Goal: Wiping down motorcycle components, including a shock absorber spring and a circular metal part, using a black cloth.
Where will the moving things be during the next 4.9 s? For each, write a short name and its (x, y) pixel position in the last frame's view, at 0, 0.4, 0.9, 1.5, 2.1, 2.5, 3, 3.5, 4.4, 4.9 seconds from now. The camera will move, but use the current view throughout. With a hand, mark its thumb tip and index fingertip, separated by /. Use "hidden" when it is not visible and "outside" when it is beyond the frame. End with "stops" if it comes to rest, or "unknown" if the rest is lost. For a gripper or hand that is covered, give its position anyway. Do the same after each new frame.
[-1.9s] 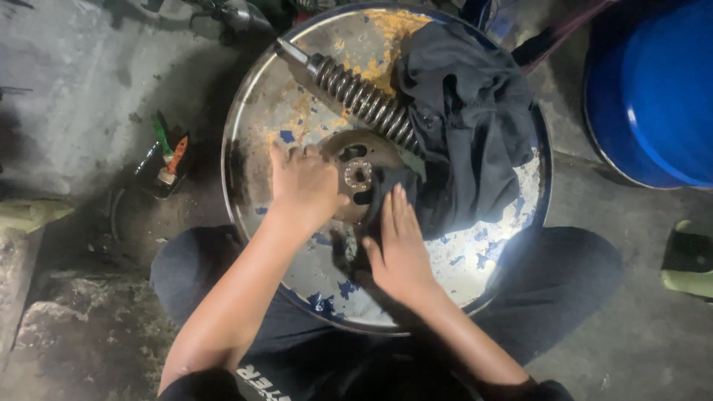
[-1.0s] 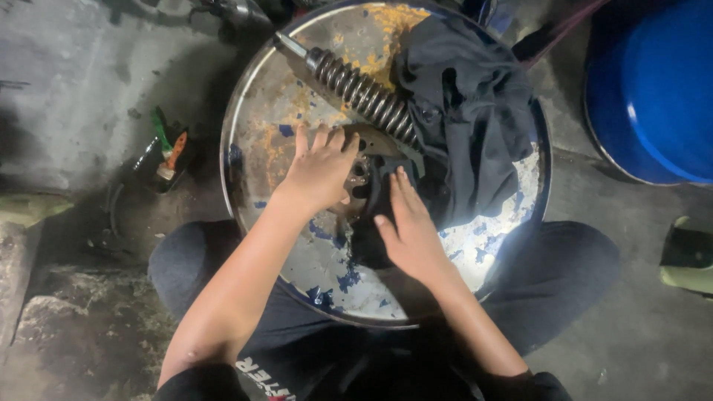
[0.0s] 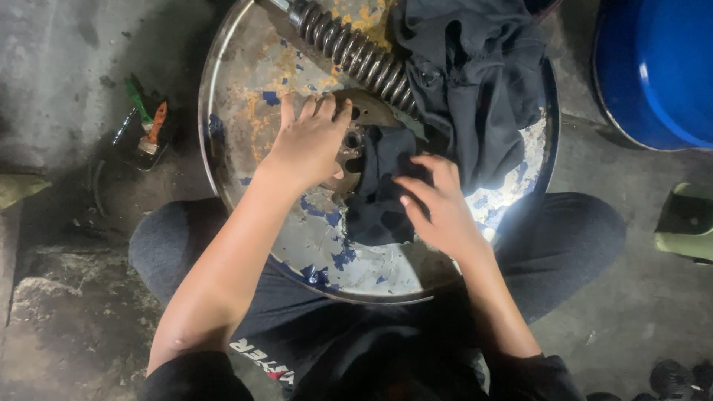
black cloth: (457, 102) (457, 103) (456, 104) (455, 104) (455, 104) (456, 105) (455, 104) (455, 105) (457, 81) (461, 83)
left hand: (335, 173)/(346, 106) (335, 173)/(346, 107) (335, 172)/(346, 107) (336, 172)/(346, 107) (336, 172)/(346, 106) (336, 172)/(346, 107) (335, 175)/(345, 107) (336, 174)/(345, 107) (360, 106)/(358, 92) (374, 113)/(367, 114)
right hand: (404, 196)/(399, 183) (401, 198)/(393, 193) (394, 204)/(395, 185) (396, 195)/(399, 187) (398, 190)/(398, 190) (394, 192)/(398, 191) (403, 187)/(404, 188) (399, 195)/(399, 196) (383, 105)/(382, 106) (388, 106)/(390, 113)

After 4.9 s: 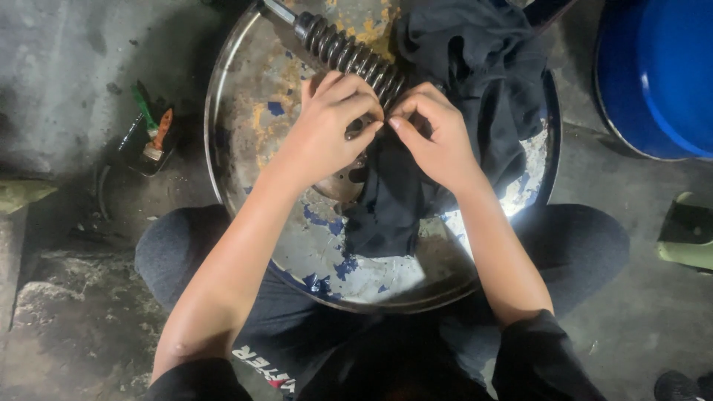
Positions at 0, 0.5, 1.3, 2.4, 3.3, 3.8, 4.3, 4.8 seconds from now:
black cloth: (466, 98) (457, 114) stops
left hand: (379, 126)/(372, 127) (308, 68)/(312, 65) (218, 39)/(225, 45) (281, 53)/(248, 22) (329, 175)/(326, 117) (326, 174)/(326, 119) (325, 174)/(330, 115) (330, 180)/(324, 123)
right hand: (393, 119)/(395, 127) (379, 197)/(375, 174) (381, 199)/(378, 177) (370, 223)/(377, 173) (372, 178)/(373, 140) (375, 195)/(365, 160) (380, 235)/(378, 197) (381, 196)/(392, 154)

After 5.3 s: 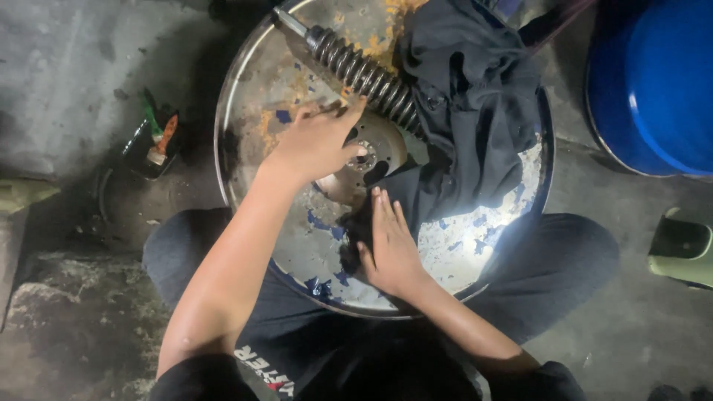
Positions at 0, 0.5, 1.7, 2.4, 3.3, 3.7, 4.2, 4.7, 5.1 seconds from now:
left hand: (361, 150)/(362, 108) (382, 139)/(342, 112) (366, 195)/(336, 127) (340, 186)/(331, 126) (333, 185)/(359, 125) (335, 184)/(359, 124) (337, 181)/(357, 124) (335, 189)/(357, 123) (334, 189)/(357, 124)
right hand: (359, 245)/(376, 196) (377, 218)/(399, 172) (371, 231)/(390, 174) (381, 192)/(401, 145) (384, 221)/(390, 180) (385, 220)/(381, 175) (366, 228)/(356, 185) (362, 218)/(354, 178) (370, 211)/(359, 171)

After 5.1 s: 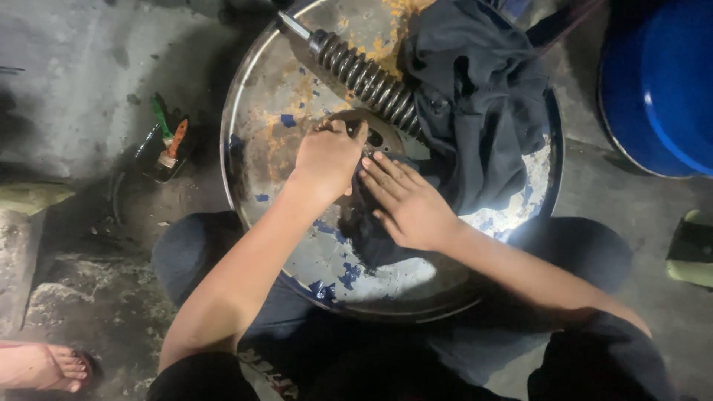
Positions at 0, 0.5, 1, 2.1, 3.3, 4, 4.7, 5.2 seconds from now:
right hand: (373, 214)/(362, 174) (366, 227)/(364, 167) (370, 235)/(369, 173) (371, 232)/(370, 171) (378, 222)/(371, 167) (367, 211)/(369, 157) (362, 211)/(363, 158) (366, 219)/(365, 163)

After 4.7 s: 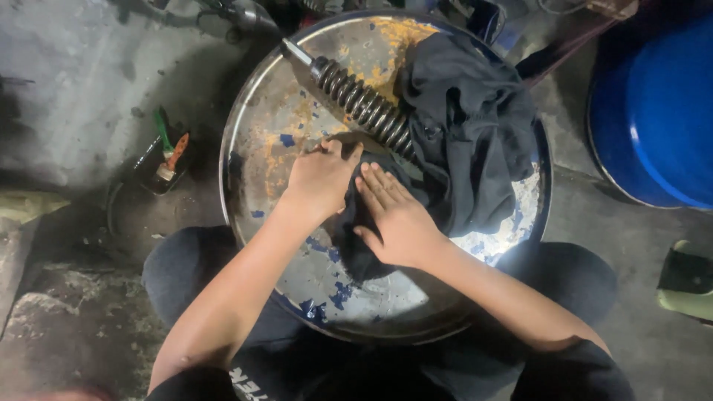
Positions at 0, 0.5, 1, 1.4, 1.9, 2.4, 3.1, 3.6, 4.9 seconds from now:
left hand: (337, 203)/(355, 150) (337, 204)/(356, 152) (338, 209)/(356, 154) (337, 209)/(356, 151) (338, 208)/(357, 149) (336, 211)/(354, 153) (379, 178)/(382, 161) (401, 195)/(405, 186) (400, 189)/(405, 189)
right hand: (356, 231)/(359, 179) (360, 239)/(360, 184) (359, 244)/(371, 191) (360, 243)/(372, 186) (360, 248)/(366, 195) (379, 231)/(380, 217) (406, 199)/(413, 198) stops

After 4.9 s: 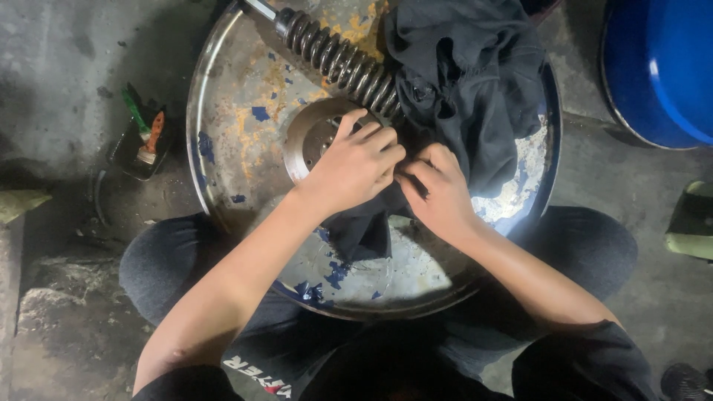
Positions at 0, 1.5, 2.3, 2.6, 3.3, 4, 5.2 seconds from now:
left hand: (388, 160)/(394, 161) (238, 76)/(249, 72) (198, 45)/(218, 43) (221, 58)/(229, 50) (267, 65)/(256, 63) (275, 82)/(250, 71) (221, 99)/(291, 49)
right hand: (398, 172)/(404, 172) (357, 223)/(347, 183) (362, 215)/(348, 180) (359, 221)/(347, 183) (360, 217)/(350, 173) (359, 214)/(351, 169) (352, 217)/(351, 168)

